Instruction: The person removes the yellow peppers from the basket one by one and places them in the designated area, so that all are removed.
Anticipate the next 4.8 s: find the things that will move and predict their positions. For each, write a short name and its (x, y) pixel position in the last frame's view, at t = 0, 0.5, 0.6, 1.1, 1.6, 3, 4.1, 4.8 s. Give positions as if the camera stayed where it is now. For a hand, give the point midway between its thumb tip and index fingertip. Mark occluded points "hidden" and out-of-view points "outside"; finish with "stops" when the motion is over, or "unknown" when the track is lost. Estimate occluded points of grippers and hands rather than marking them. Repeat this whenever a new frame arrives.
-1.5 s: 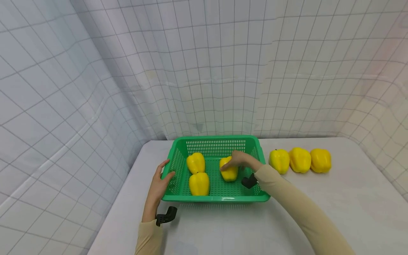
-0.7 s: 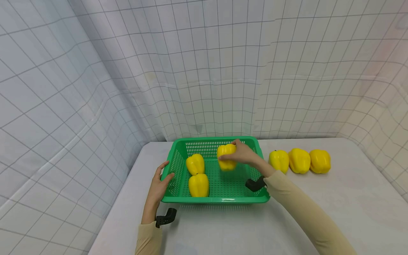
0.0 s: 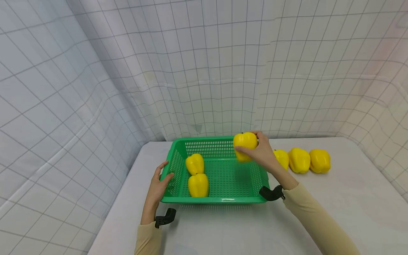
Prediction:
yellow bell pepper: (245, 147) (267, 149) (271, 151) (286, 170) (285, 184) stops
right hand: (237, 140) (259, 142) (264, 144) (281, 163) (280, 177) (279, 169) (202, 170) (193, 181)

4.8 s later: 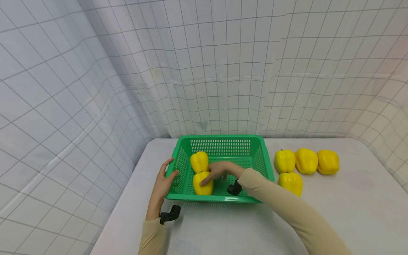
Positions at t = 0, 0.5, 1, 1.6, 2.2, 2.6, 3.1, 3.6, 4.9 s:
yellow bell pepper: (203, 183) (208, 184) (216, 183) (221, 176) (235, 165) (248, 157) (271, 155) (298, 158) (314, 182)
right hand: (198, 179) (202, 179) (209, 178) (214, 169) (229, 157) (242, 149) (263, 144) (294, 149) (312, 175)

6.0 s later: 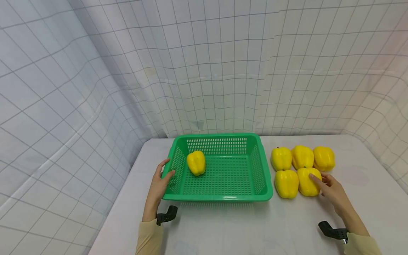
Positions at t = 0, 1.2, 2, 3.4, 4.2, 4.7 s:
yellow bell pepper: (196, 163) (196, 163) (196, 163) (196, 163) (199, 164) (206, 166)
right hand: (309, 175) (287, 149) (224, 147) (189, 157) (191, 160) (197, 161)

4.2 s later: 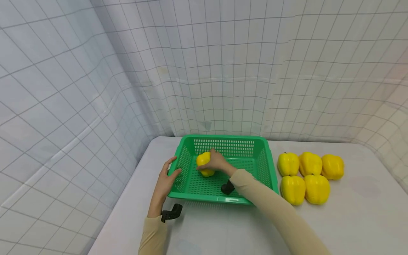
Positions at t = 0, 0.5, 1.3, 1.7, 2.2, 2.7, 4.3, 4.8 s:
yellow bell pepper: (205, 164) (212, 166) (225, 173) (226, 171) (231, 163) (243, 156) (331, 166) (345, 180)
right hand: (197, 159) (203, 161) (215, 168) (216, 167) (223, 158) (236, 150) (327, 162) (340, 176)

